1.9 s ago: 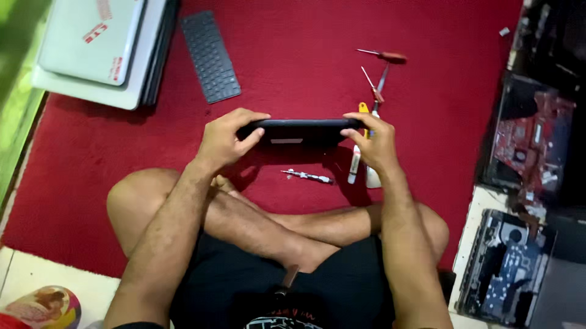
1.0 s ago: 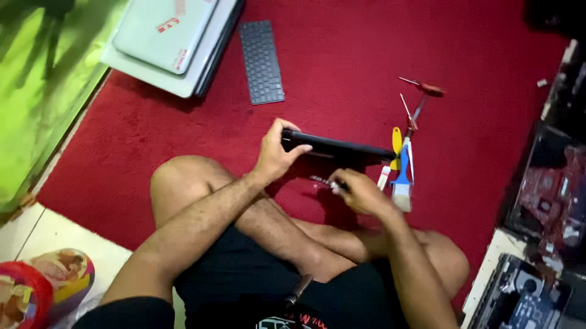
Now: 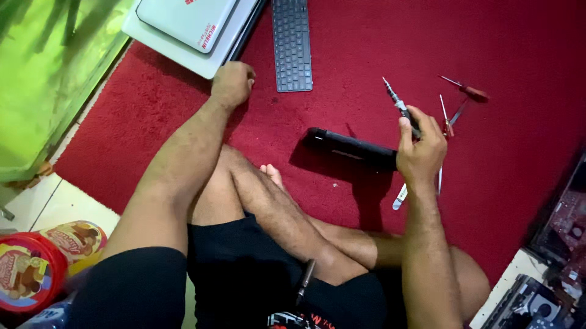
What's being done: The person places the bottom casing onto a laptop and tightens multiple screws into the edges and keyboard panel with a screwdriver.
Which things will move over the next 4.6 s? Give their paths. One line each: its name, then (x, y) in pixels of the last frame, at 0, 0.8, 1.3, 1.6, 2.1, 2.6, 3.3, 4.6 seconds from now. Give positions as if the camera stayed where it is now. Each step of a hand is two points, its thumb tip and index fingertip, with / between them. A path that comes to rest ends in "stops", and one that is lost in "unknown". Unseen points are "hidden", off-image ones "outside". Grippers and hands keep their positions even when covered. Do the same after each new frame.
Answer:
black and silver precision screwdriver: (403, 110) (402, 107) (409, 108) (408, 108) (380, 125) (379, 127) (374, 121) (337, 119)
left hand: (253, 81)/(255, 79) (258, 84)/(255, 82) (292, 65)/(289, 71) (331, 111)/(334, 107) (339, 115)/(338, 111) (339, 117)/(338, 113) (319, 124)/(332, 109) (330, 132)/(331, 120)
right hand: (404, 116)/(407, 107) (402, 117)/(406, 106) (406, 118)/(417, 106) (411, 111)/(420, 106) (390, 125)/(396, 118) (388, 127)/(392, 121) (381, 115)/(388, 110) (341, 117)/(342, 104)

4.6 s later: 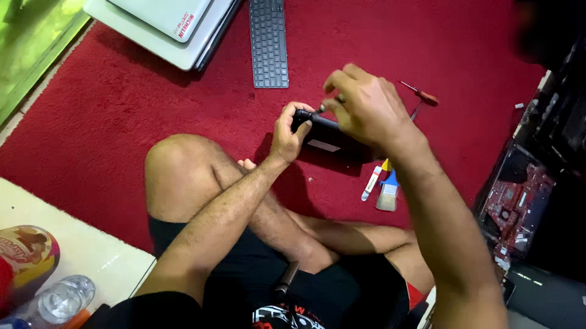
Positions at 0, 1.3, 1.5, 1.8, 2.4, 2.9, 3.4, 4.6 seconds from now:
black and silver precision screwdriver: (328, 105) (329, 105) (326, 107) (337, 107) (382, 115) (377, 118) stops
left hand: (311, 123)/(312, 112) (311, 123)/(310, 111) (311, 123)/(309, 112) (312, 124)/(311, 112) (280, 72)/(283, 74) (238, 83)/(238, 78) (229, 73)/(227, 74) (233, 72)/(231, 70)
right hand: (327, 106)/(329, 93) (317, 109)/(319, 94) (320, 108)/(323, 96) (333, 111)/(338, 103) (387, 114)/(390, 115) (381, 117)/(386, 118) stops

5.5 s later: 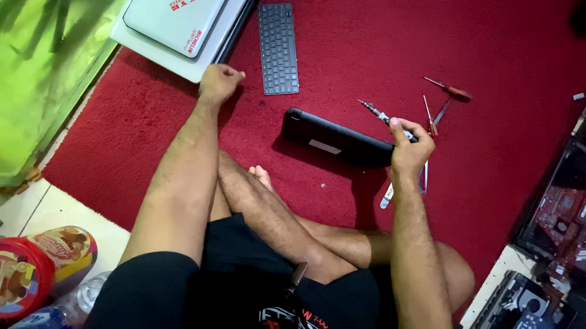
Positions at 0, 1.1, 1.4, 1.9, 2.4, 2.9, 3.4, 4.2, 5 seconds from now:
black laptop: (337, 139) (336, 148) (337, 149) (341, 151) (339, 149) (338, 148) (338, 149) (340, 149) (344, 151)
black and silver precision screwdriver: (387, 120) (367, 126) (365, 127) (363, 130) (354, 125) (347, 123) (341, 122) (342, 125) (386, 101)
left hand: (243, 75)/(240, 77) (324, 113)/(329, 112) (326, 117)/(328, 115) (326, 144)/(330, 127) stops
right hand: (389, 120)/(396, 118) (374, 129)/(378, 125) (369, 130)/(375, 122) (363, 128)/(366, 125) (353, 127)/(354, 123) (346, 127)/(350, 122) (332, 123)/(333, 112) (333, 126)/(334, 113) (391, 107)/(389, 97)

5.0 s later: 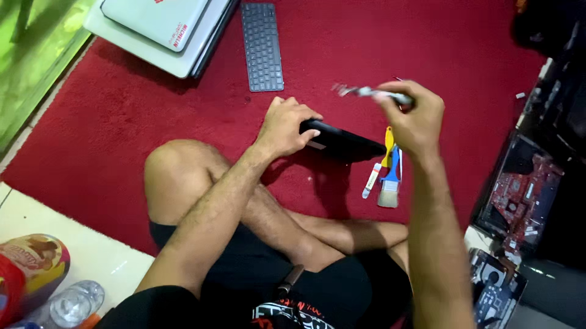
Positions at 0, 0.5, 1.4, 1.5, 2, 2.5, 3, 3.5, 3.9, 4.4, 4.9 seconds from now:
black laptop: (333, 142) (323, 132) (321, 133) (318, 134) (325, 134) stops
black and silver precision screwdriver: (374, 93) (370, 111) (368, 111) (367, 113) (376, 113) (385, 134) stops
left hand: (317, 135)/(320, 119) (234, 62)/(235, 66) (226, 64)/(219, 68) (242, 45)/(238, 49) (350, 117)/(352, 115) (347, 115)/(348, 111) (347, 117)/(347, 112) (347, 118)/(348, 114) stops
right hand: (378, 98)/(377, 89) (375, 113)/(377, 111) (369, 114)/(375, 111) (367, 114)/(373, 112) (381, 115)/(383, 113) (391, 134)/(395, 133) (389, 131)/(392, 131) (389, 133)/(392, 132) (392, 131)/(397, 129) stops

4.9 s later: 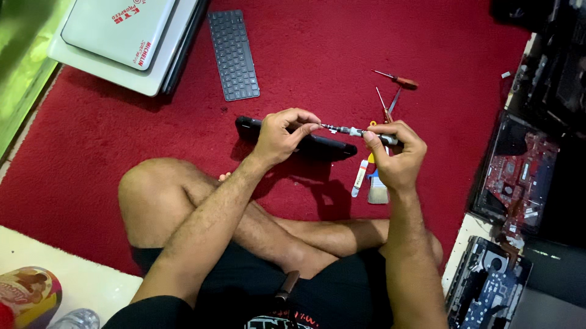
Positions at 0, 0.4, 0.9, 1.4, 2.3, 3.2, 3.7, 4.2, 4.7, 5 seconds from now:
black and silver precision screwdriver: (360, 133) (360, 130) (354, 128) (339, 130) (328, 127) (336, 128) (348, 114) (348, 114) (347, 116) (342, 115)
left hand: (318, 125)/(318, 121) (319, 126)/(319, 121) (315, 142)/(316, 132) (313, 146)/(316, 132) (313, 147)/(314, 134) (312, 147)/(313, 136) (284, 104)/(285, 99) (205, 103)/(199, 98) (206, 99)/(200, 95) (231, 61)/(223, 63)
right hand: (365, 131)/(369, 128) (363, 130)/(367, 127) (356, 126)/(357, 122) (337, 130)/(339, 126) (315, 127)/(325, 120) (328, 133)/(327, 117) (356, 112)/(359, 116) (357, 111)/(361, 116) (356, 112)/(358, 117) (353, 115)/(353, 118)

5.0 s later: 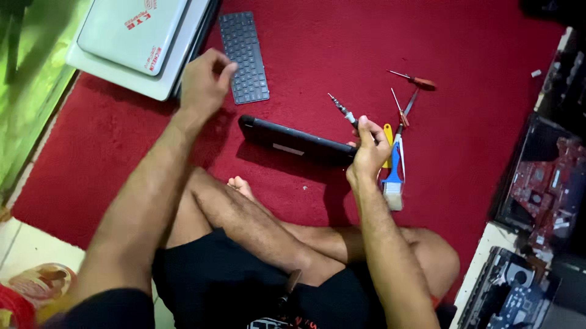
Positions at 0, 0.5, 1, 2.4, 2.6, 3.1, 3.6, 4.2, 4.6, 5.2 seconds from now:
black and silver precision screwdriver: (353, 120) (376, 127) (385, 153) (381, 158) (378, 155) (376, 153) (367, 154) (367, 152) (365, 153) (377, 154)
left hand: (238, 66)/(230, 68) (343, 136)/(345, 132) (345, 140)/(347, 136) (346, 167)/(345, 151) stops
right hand: (364, 120)/(364, 122) (383, 130)/(385, 128) (389, 152)/(398, 149) (381, 157)/(383, 154) (377, 156)/(379, 153) (364, 156)/(368, 147) (362, 161)/(355, 143) (359, 160)/(350, 132) (357, 158)/(353, 138) (377, 157)/(378, 150)

